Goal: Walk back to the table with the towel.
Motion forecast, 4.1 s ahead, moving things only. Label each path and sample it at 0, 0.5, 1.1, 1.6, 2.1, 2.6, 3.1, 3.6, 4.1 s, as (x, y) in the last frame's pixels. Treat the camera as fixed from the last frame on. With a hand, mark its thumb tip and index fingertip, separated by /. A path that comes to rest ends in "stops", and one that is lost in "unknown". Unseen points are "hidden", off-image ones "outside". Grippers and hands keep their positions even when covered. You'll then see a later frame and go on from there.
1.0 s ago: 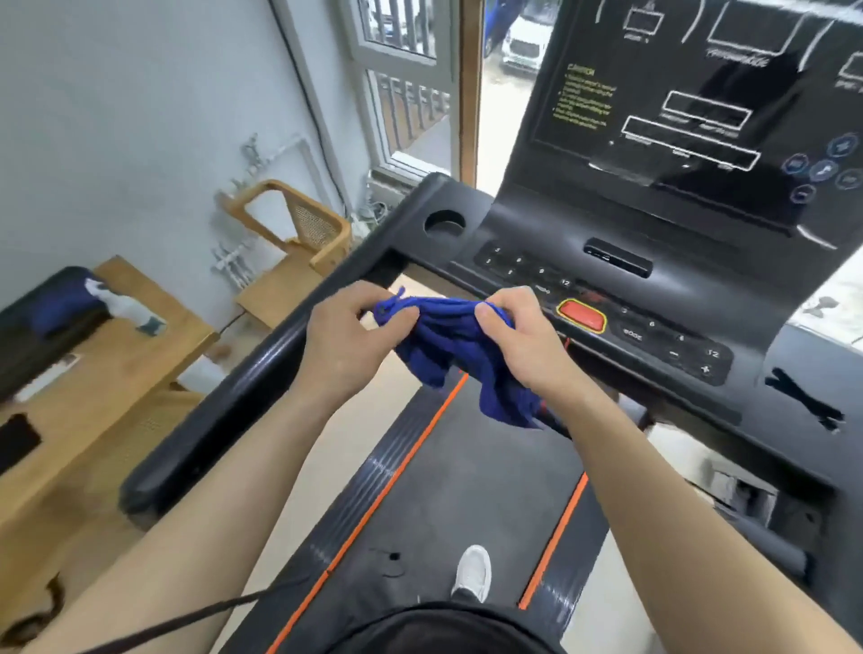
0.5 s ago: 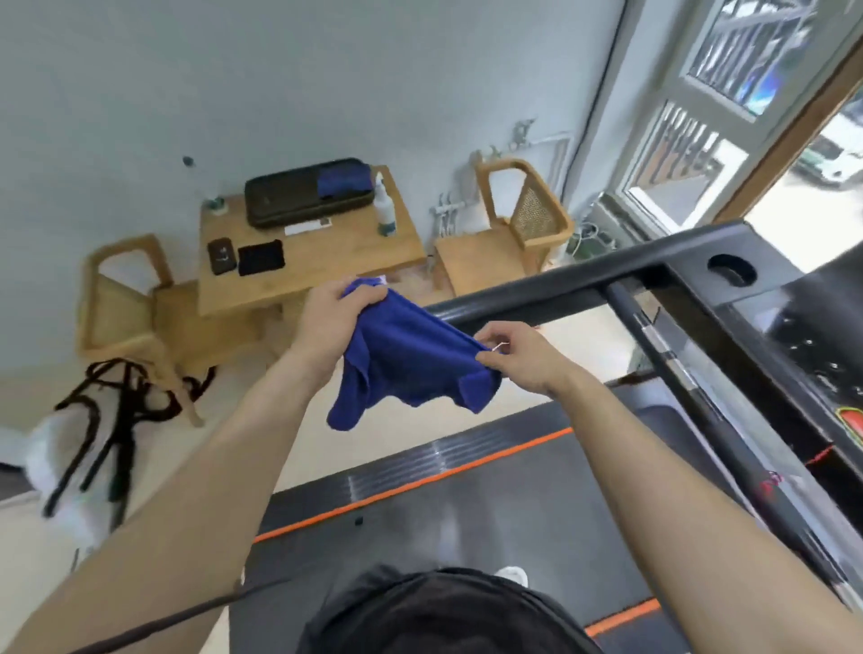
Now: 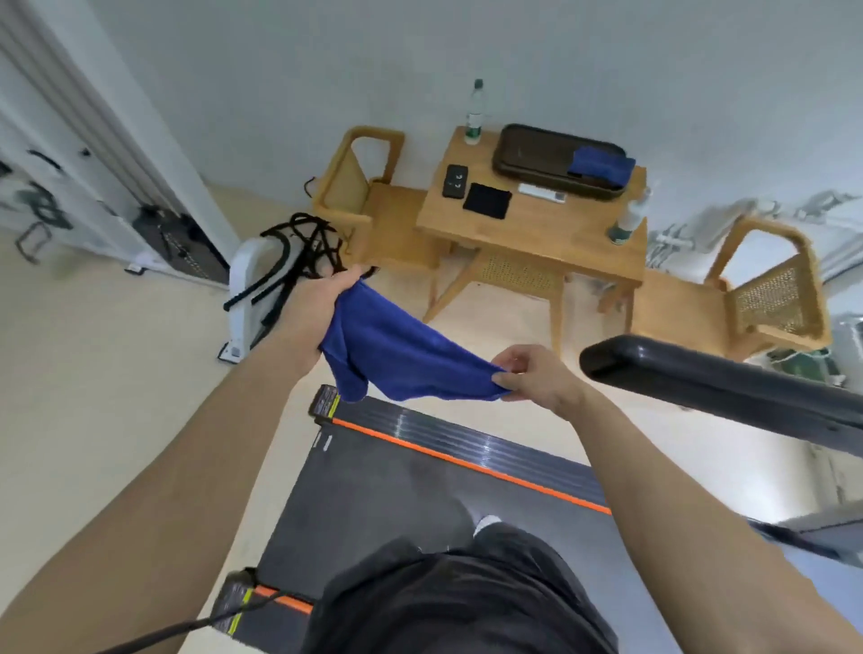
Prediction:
small blue towel: (398, 351) (200, 354) (62, 350) outside (77, 260) (180, 210) (293, 194) (407, 170) (507, 134)
left hand: (363, 267)/(363, 288) (74, 342)/(75, 378) outside/(6, 301) outside (67, 240)/(71, 240) (173, 183)/(179, 185) (299, 168)/(301, 170) (422, 145)/(421, 149) (509, 110)/(506, 112)
right hand: (499, 380)/(495, 376) (282, 311)/(276, 317) (20, 309)/(31, 314) outside (86, 265)/(105, 262) (217, 218)/(218, 220) (299, 203)/(300, 203) (420, 184)/(426, 184) (537, 127)/(534, 133)

